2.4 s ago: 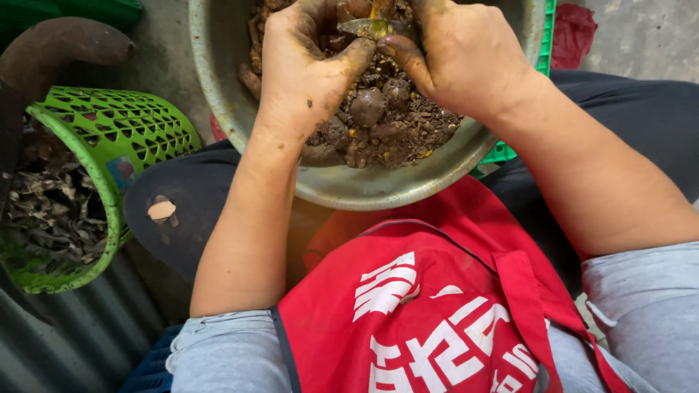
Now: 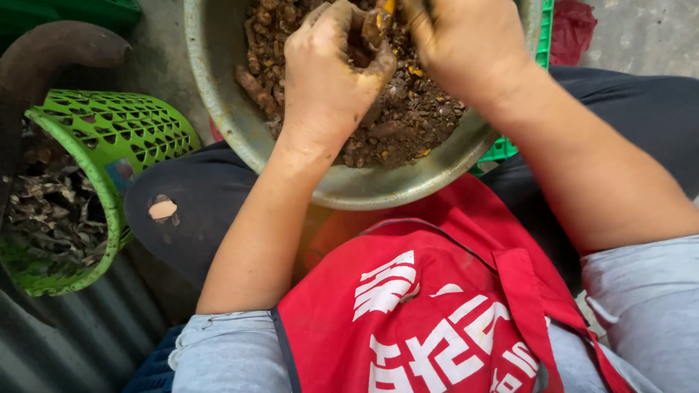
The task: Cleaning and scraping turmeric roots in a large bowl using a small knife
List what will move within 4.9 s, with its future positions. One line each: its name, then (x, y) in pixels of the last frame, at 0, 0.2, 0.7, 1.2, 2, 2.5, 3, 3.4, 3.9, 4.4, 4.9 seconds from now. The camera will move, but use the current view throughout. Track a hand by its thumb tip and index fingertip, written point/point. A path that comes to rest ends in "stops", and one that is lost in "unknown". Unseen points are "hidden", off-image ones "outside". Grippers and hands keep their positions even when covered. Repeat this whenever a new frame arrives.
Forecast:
small knife with wooden handle: hidden (389, 11) (429, 45) (462, 73) (403, 27) (383, 9) (383, 16) hidden hidden hidden hidden
small scraped turmeric root: (380, 20) (371, 24) (377, 19) (376, 11) (352, 37) (351, 17) (363, 37) (369, 18) (379, 8) (381, 9) (362, 3)
left hand: (375, 45)/(364, 35) (374, 46)/(362, 23) (378, 39)/(365, 18) (375, 30)/(360, 25) outside outside (363, 5)/(372, 15) (382, 2)/(402, 16) (366, 3)/(377, 26) (364, 3)/(376, 22) (358, 1)/(371, 33)
right hand: (399, 2)/(422, 5) (393, 18)/(401, 7) unknown

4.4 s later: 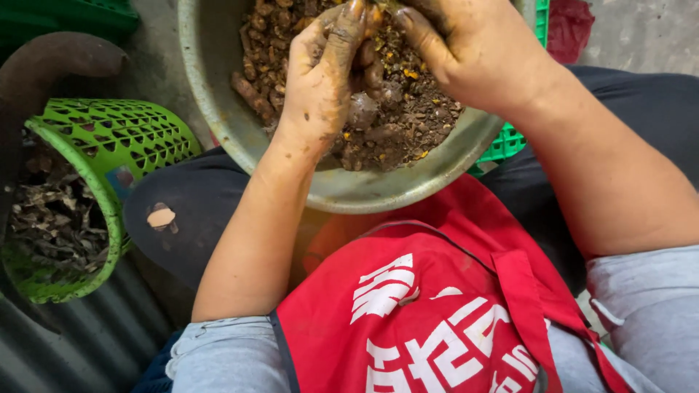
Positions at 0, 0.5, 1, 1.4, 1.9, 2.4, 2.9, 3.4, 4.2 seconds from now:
small knife with wooden handle: hidden hidden (395, 14) (408, 55) (409, 78) (409, 63) (407, 75) (408, 70) (406, 84)
small scraped turmeric root: (372, 16) (353, 12) (372, 17) (384, 73) (381, 95) (388, 95) (381, 97) (379, 91) (379, 103)
left hand: (355, 11)/(368, 29) (348, 10)/(362, 40) (383, 35)/(377, 23) (400, 84)/(387, 77) (400, 103)/(381, 104) (393, 111)/(366, 110) (389, 113)/(363, 110) (395, 107)/(377, 100) (392, 115)/(368, 110)
right hand: (405, 20)/(400, 20) (407, 32)/(404, 20) (408, 22)/(393, 22) (420, 68)/(389, 23) (431, 84)/(392, 45) (429, 77)/(393, 46) (429, 80)/(390, 47) (427, 82)/(386, 40) (431, 92)/(388, 53)

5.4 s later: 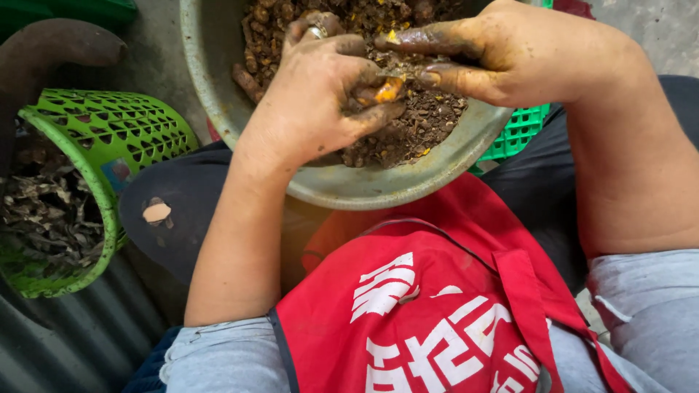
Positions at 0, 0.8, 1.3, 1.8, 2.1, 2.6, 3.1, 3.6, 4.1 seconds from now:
small knife with wooden handle: (413, 70) (412, 57) (469, 55) (432, 68) (407, 53) (385, 32) (389, 25) (396, 15) (405, 14)
small scraped turmeric root: (386, 92) (392, 82) (362, 19) (344, 62) (349, 58) (362, 43) (367, 24) (372, 5) (375, 4)
left hand: (394, 110)/(384, 96) (399, 104)/(386, 85) (377, 43)/(378, 41) (321, 36)/(331, 50) (327, 34)/(367, 34) (331, 11)/(391, 15) outside outside outside
right hand: (435, 83)/(392, 44) (430, 69)/(394, 40) outside (412, 49)/(407, 54) (394, 58)/(397, 45) (380, 51)/(390, 45) (378, 54)/(398, 42) (380, 37)/(403, 12) (378, 42)/outside

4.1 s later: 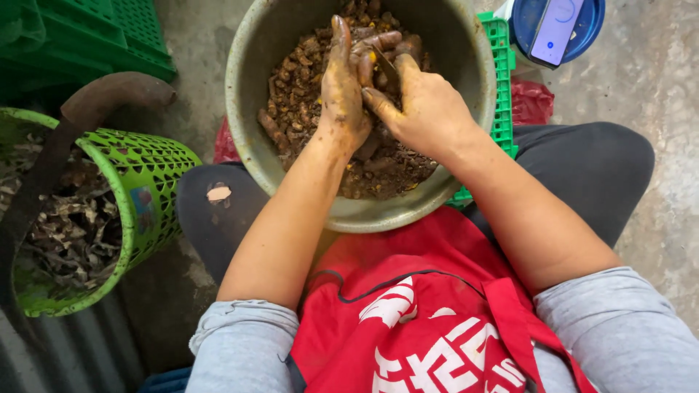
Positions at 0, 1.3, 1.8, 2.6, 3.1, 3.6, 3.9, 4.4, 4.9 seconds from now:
small knife with wooden handle: (390, 74) (371, 106) (384, 82) (386, 90) (402, 75) (389, 97) (390, 93) (403, 142) (383, 96)
small scraped turmeric root: (367, 66) (362, 87) (360, 80) (362, 93) (359, 80) (360, 84) (360, 86) (351, 76) (354, 86)
left hand: (335, 21)/(397, 38) (304, 42)/(385, 48) (311, 37)/(383, 54) (307, 48)/(365, 29) (316, 35)/(363, 49) (320, 37)/(345, 31) (322, 38)/(344, 33) (298, 35)/(334, 32) (318, 48)/(349, 49)
right hand: (369, 92)/(391, 64) (362, 121)/(379, 105) (383, 95)/(383, 91) (384, 105)/(394, 106) (394, 80)/(399, 89) (374, 97)/(375, 51) (376, 92)/(368, 54) (384, 81)/(373, 50) (369, 93)/(371, 53)

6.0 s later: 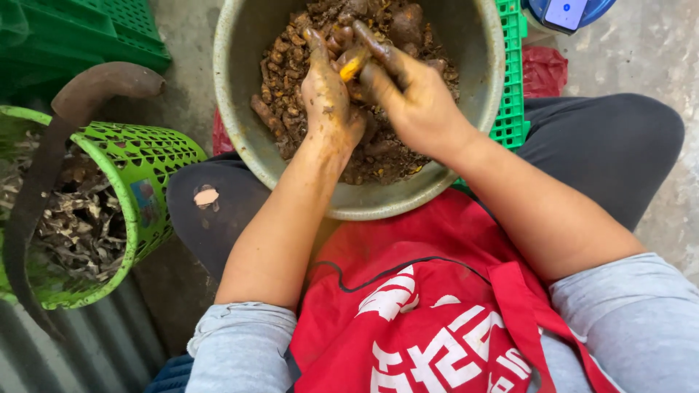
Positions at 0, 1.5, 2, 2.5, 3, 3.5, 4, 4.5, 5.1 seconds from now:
small knife with wooden handle: (382, 74) (406, 58) (447, 119) (432, 108) (428, 115) (395, 90) stops
small scraped turmeric root: (352, 68) (384, 32) (381, 22) (379, 26) (374, 36) (347, 33) hidden hidden hidden
knobby muddy turmeric root: hidden hidden hidden hidden hidden hidden (341, 22) (341, 22) (335, 4)
left hand: (309, 30)/(348, 36) (366, 43)/(375, 27) (366, 36)/(370, 18) (369, 42)/(370, 23) (367, 48)/(362, 25) (342, 37)/(335, 16) (327, 42)/(306, 19) (346, 71)/(323, 38) (327, 43)/(304, 29)
right hand: (361, 75)/(355, 32) (387, 59)/(400, 13) (396, 42)/(385, 12) (385, 43)/(369, 32) (379, 55)/(374, 61) (377, 78)/(386, 16) (405, 15)/(421, 24) outside (628, 187)/(624, 192)

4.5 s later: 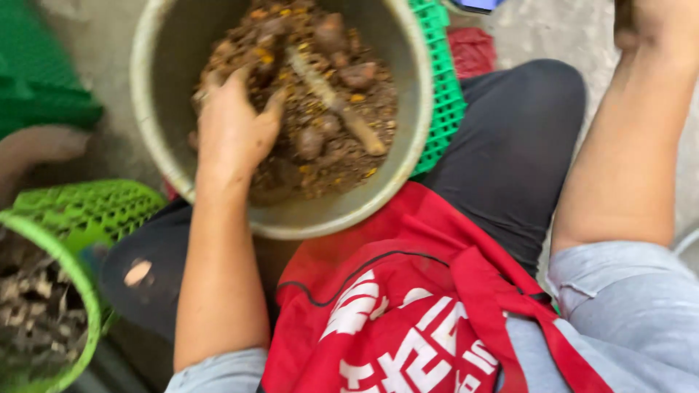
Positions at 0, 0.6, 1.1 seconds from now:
knobby muddy turmeric root: (265, 46) (258, 33) (270, 46)
left hand: (283, 95)/(255, 65) (259, 71)/(234, 60) (262, 73)/(255, 72)
right hand: outside (577, 161)/(575, 166) (541, 107)/(543, 114)

